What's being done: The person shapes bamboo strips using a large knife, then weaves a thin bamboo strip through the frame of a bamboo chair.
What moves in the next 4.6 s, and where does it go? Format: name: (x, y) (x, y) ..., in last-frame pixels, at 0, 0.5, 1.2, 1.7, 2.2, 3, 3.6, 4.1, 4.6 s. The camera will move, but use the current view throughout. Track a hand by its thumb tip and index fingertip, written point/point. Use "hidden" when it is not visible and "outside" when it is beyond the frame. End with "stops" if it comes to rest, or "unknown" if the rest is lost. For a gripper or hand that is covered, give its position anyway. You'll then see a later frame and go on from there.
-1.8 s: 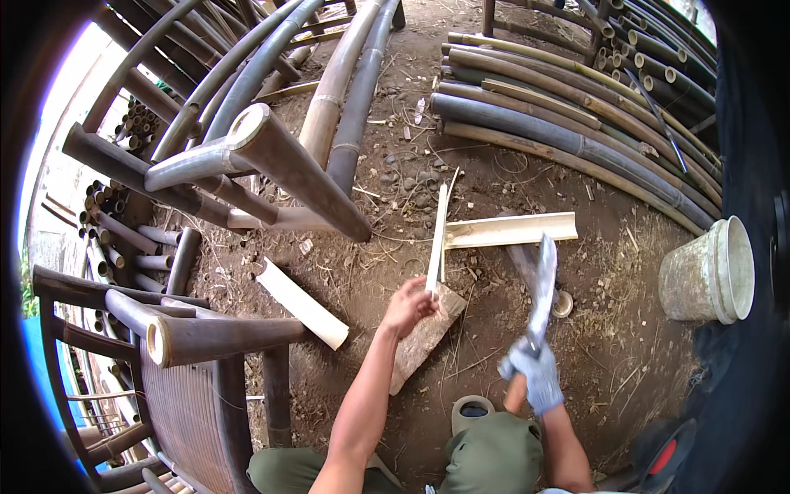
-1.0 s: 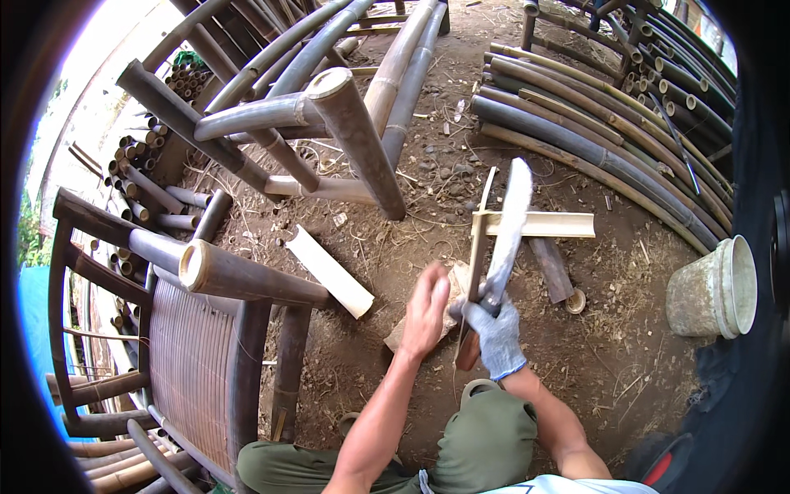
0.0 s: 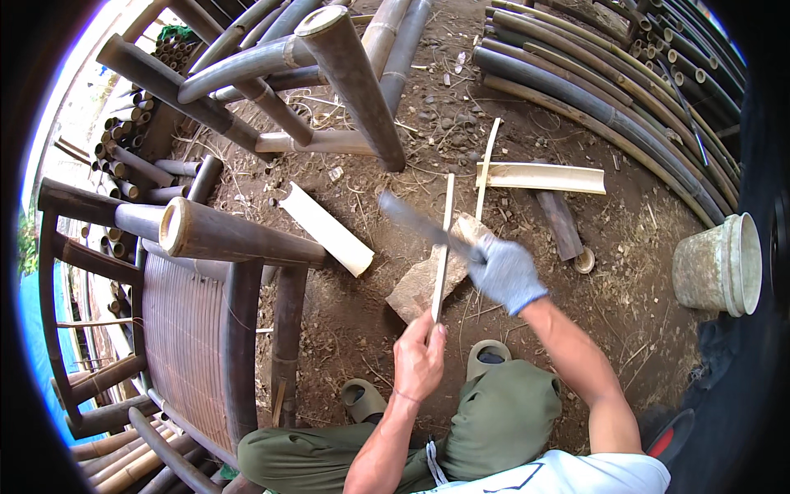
large knife with wooden handle: (447, 238) (460, 217) (504, 156) (422, 242) (466, 228) (421, 288) (462, 183) (454, 225) (520, 179)
flat bamboo strip: (442, 257) (420, 273) (442, 275) (428, 238) (350, 300) (427, 246) (419, 286) (443, 260) (459, 293)
left hand: (438, 329)/(435, 311) (418, 324)/(425, 308) (433, 349)/(436, 327) (430, 315)/(423, 292) (429, 266)/(412, 254) (423, 324)/(419, 303) (415, 341)/(422, 324) (435, 326)/(435, 302) (436, 367)/(435, 341)
right hand: (469, 259)/(482, 259) (492, 246)/(500, 245) (514, 191)/(521, 198) (463, 254)/(472, 249) (462, 267)/(457, 284) (446, 304)/(472, 290) (493, 226)/(506, 238) (470, 253)/(493, 249) (512, 200)/(506, 212)

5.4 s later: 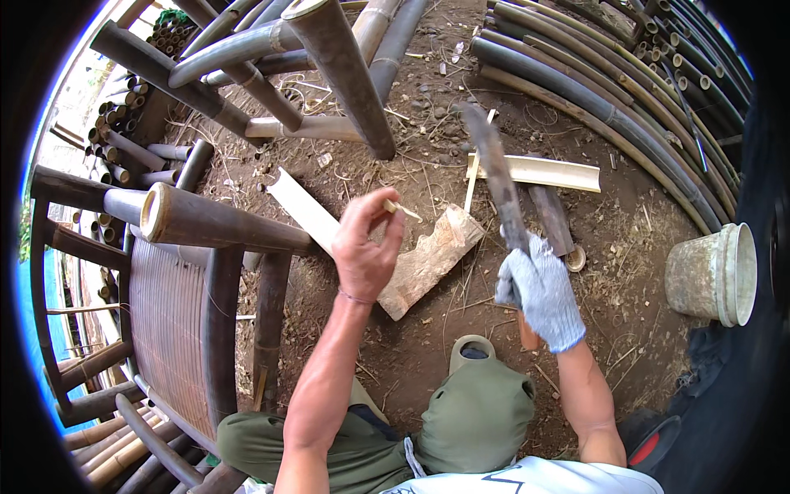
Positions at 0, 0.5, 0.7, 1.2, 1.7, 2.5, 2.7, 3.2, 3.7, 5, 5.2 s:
large knife with wooden handle: (506, 207) (429, 225) (429, 224) (452, 214) (418, 219) (442, 248) (449, 254) (462, 225) (417, 231) (465, 231) (428, 255)
flat bamboo strip: (402, 209) (429, 242) (429, 243) hidden hidden (443, 239) (460, 245) (503, 211) (486, 210) (466, 237) (461, 245)
left hand: (399, 213)/(392, 194) (432, 250)/(419, 230) (433, 250)/(420, 231) (434, 171)/(416, 143) (422, 128)/(406, 145) (439, 241)/(439, 237) (433, 268)/(440, 270) (476, 233)/(461, 248) (455, 225)/(449, 234) (436, 269)/(438, 294) (432, 276)/(438, 301)
right hand: (514, 258)/(506, 235) (464, 285)/(467, 274) (463, 285)/(468, 274) (463, 252)/(470, 250) (442, 246)/(451, 251) (457, 293)/(465, 265) (469, 291)/(478, 293) (478, 259)/(486, 257) (469, 265)/(470, 255) (479, 261)/(488, 265) (471, 276)/(478, 276)

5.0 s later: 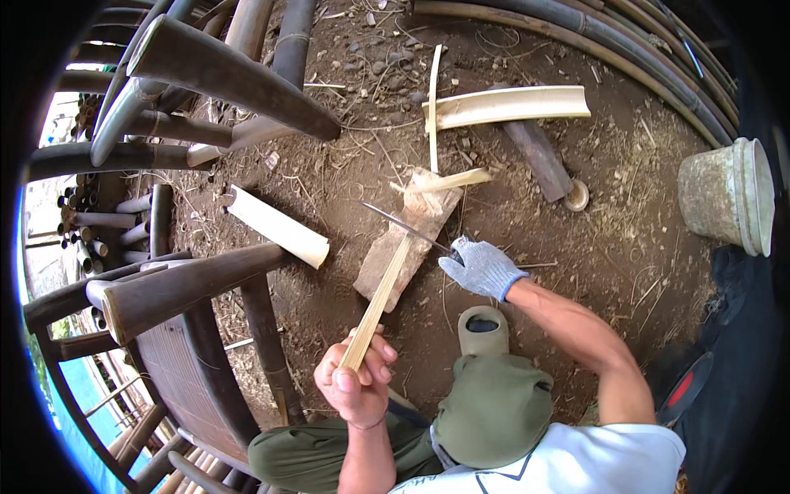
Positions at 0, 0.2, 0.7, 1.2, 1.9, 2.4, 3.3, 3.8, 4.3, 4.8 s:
large knife with wooden handle: (417, 233) (370, 290) (387, 255) (420, 232) (409, 237) (433, 232) (470, 187) (389, 251) (389, 256) (331, 328)
flat bamboo strip: (380, 299) (380, 305) (374, 299) (386, 282) (375, 313) (392, 304) (393, 284) (390, 302) (346, 331) (352, 344)
left hand: (336, 374)/(360, 381) (337, 378)/(365, 385) (318, 377)/(356, 385) (327, 368)/(363, 377) (333, 385)/(366, 391) (398, 369)/(397, 355) (393, 343)/(391, 334) (390, 356)/(386, 346) (346, 363)/(360, 345) (343, 390)/(360, 365)
right hand: (442, 268)/(457, 264) (426, 306)/(439, 294) (425, 285)/(443, 278) (443, 253)/(461, 253) (436, 261)/(452, 255) (442, 279)/(455, 261) (396, 278)/(410, 265) (408, 294)/(427, 287) (417, 311)/(431, 283) (374, 348)/(403, 322)

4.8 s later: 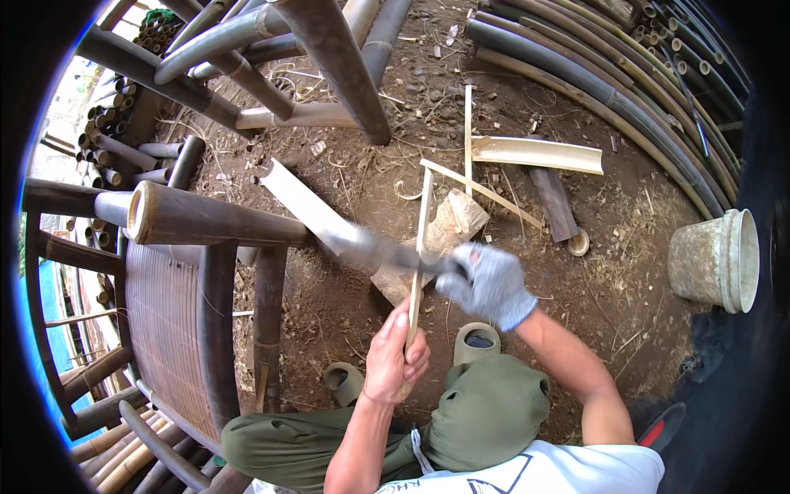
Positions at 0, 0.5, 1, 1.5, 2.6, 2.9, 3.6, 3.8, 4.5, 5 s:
large knife with wooden handle: (401, 257) (416, 244) (477, 215) (410, 286) (532, 209) (455, 273) (416, 271) (420, 254) (410, 253) (412, 261)
flat bamboo strip: (418, 274) (427, 282) (393, 352) (433, 245) hidden hidden (96, 355) (91, 334) (102, 334) (39, 271)
left hand: (399, 316)/(416, 300) (414, 329)/(427, 312) (436, 299)/(419, 285) (424, 323)/(421, 303) unknown
right hand: (441, 277)/(464, 265) (451, 276)/(471, 266) (453, 259)/(454, 271) (453, 303)/(475, 286) (546, 233)/(548, 260) (476, 300)/(485, 319) (429, 296)/(430, 319) (433, 288)/(433, 310) (421, 291)/(421, 311) (403, 307)/(412, 312)

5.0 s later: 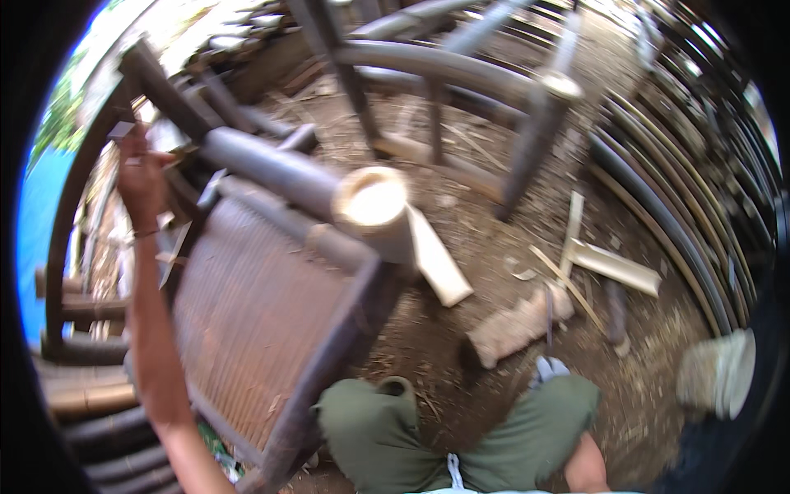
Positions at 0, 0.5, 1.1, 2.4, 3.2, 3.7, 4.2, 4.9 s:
large knife with wooden handle: (549, 327) (597, 307) (590, 296) (558, 325) (538, 330) (535, 329) (548, 330) (122, 290)
flat bamboo strip: (133, 138) (568, 297) (549, 329) (523, 167) (164, 269) (153, 258) stops
left hand: (133, 148)/(135, 135) (570, 319)/(562, 317) (554, 346)/(548, 351) (653, 170)/(643, 163) (167, 250)/(164, 258) (149, 228)/(148, 232) (151, 229)/(151, 232) (132, 280)/(131, 285)
right hand: (534, 360)/(533, 366) (587, 345)/(591, 337) (591, 327)/(594, 322) (555, 369)/(570, 354) (525, 374)/(535, 364) (524, 373)/(533, 365) (540, 376)/(552, 365) (148, 342)/(141, 303)

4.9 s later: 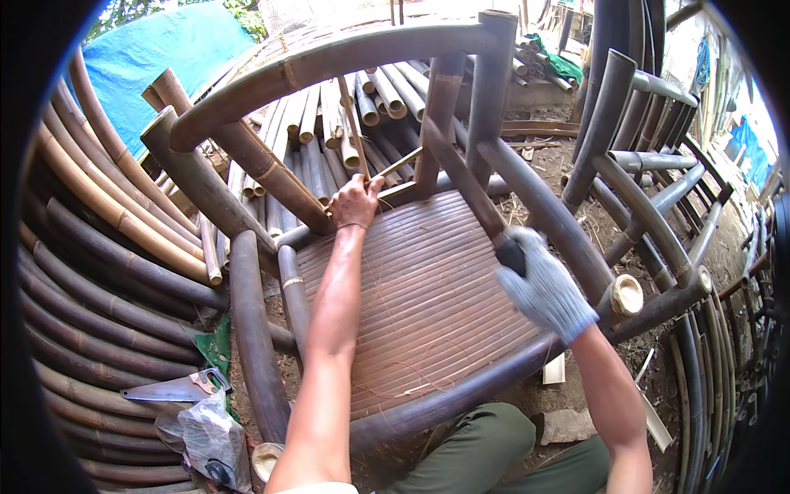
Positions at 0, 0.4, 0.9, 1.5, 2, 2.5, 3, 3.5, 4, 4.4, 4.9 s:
large knife with wooden handle: (475, 198) (419, 176) (405, 189) (392, 239) (365, 227) (423, 241) (497, 257) (479, 252) stops
flat bamboo strip: (380, 177) (376, 185) (375, 201) stops
thin reddish binding strip: (380, 266) (380, 266) (380, 266) (380, 266) (380, 266) (380, 266) (393, 250) (362, 164) (350, 195) (346, 197) (396, 208)
left hand: (384, 179)/(365, 180) (385, 194)/(358, 176) (358, 224)/(344, 197) (306, 305)/(307, 307) (317, 281)/(318, 283) (356, 247)/(355, 234) (418, 233)/(415, 229) (331, 162)/(331, 161) (352, 161)/(350, 140) (351, 172)/(355, 175) (333, 147)/(338, 144)
right hand: (506, 270)/(516, 233) (423, 196)/(433, 181) (424, 226)/(431, 212) (422, 284)/(428, 261) (394, 262)/(399, 250) (447, 287)/(459, 272) (496, 286)/(519, 251) (471, 181)/(469, 169) (357, 149)/(357, 148) (355, 175)/(354, 161) (536, 355)/(552, 357)

